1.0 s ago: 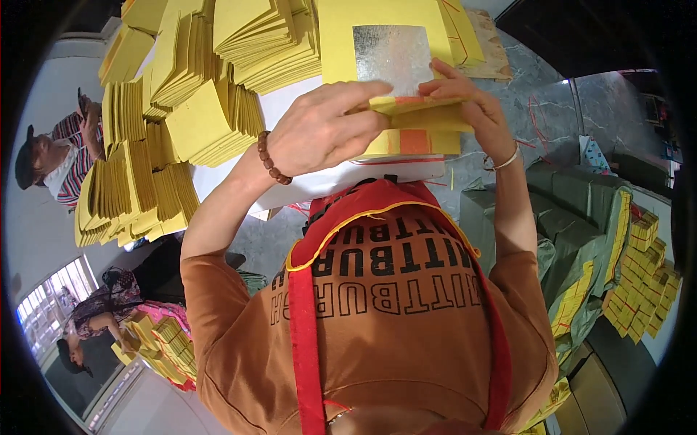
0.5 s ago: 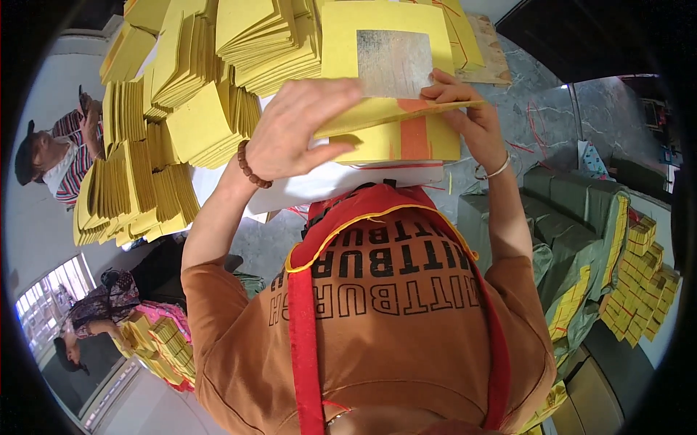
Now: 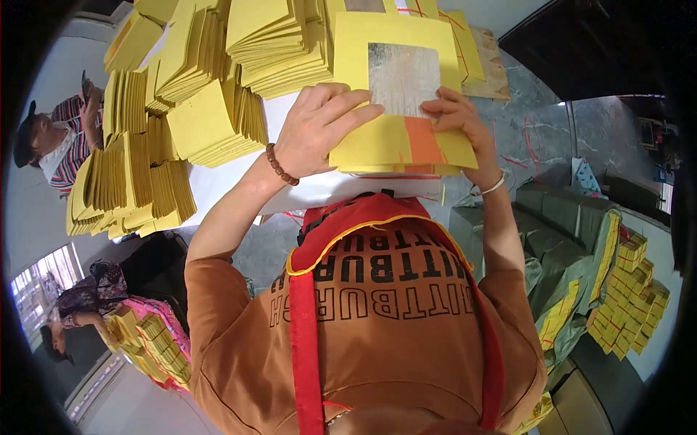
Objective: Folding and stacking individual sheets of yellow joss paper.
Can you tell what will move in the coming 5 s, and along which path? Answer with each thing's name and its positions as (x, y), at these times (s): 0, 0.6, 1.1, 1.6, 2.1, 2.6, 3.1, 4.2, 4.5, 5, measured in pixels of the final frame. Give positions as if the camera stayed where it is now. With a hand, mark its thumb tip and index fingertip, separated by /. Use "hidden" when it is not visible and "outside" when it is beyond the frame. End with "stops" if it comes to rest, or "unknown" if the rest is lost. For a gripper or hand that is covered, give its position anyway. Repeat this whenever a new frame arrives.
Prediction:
yellow joss paper sheet with silver foil: (397, 92) (395, 98) (402, 45) (399, 48) (392, 38) (395, 40) (405, 47) (383, 66) (381, 78) (261, 152)
left hand: (352, 131)/(378, 105) (353, 150)/(369, 133) (358, 83)/(357, 91) (350, 106)/(348, 97) (356, 90)/(355, 78) (352, 88)/(335, 74) (411, 121)/(419, 77) (404, 136)/(415, 92) (410, 119)/(415, 84) (279, 174)/(272, 141)
right hand: (431, 145)/(434, 126) (438, 160)/(431, 145) (450, 105)/(452, 80) (444, 137)/(444, 119) (446, 114)/(447, 105) (446, 109)/(446, 104) (443, 109)/(442, 104) (426, 161)/(433, 116) (451, 130)/(440, 108) (471, 112)/(447, 95)

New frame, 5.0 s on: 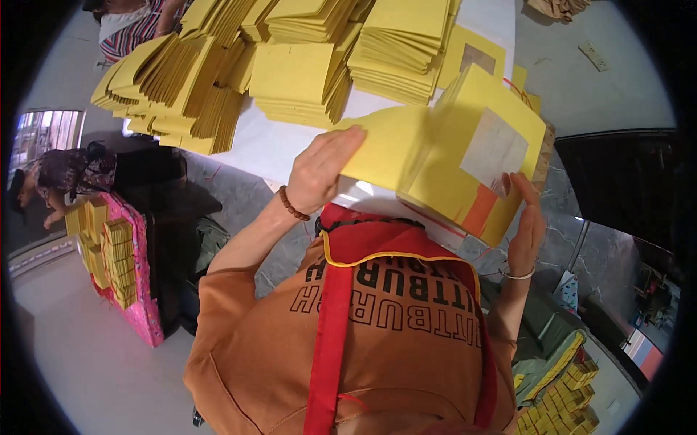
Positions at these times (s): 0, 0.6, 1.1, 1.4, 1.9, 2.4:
yellow joss paper sheet with silver foil: (383, 147) (346, 163) (388, 169) stops
left hand: (348, 164)/(363, 134) (347, 190)/(349, 165) (383, 173)/(393, 156) (433, 212)/(454, 201) (446, 197)/(450, 191) (445, 187)/(443, 185)
right hand: (530, 204)/(517, 179) (511, 197)/(507, 179) (489, 199)/(495, 185) (489, 200)/(491, 189) (526, 207)/(487, 194) (528, 208)/(489, 189)

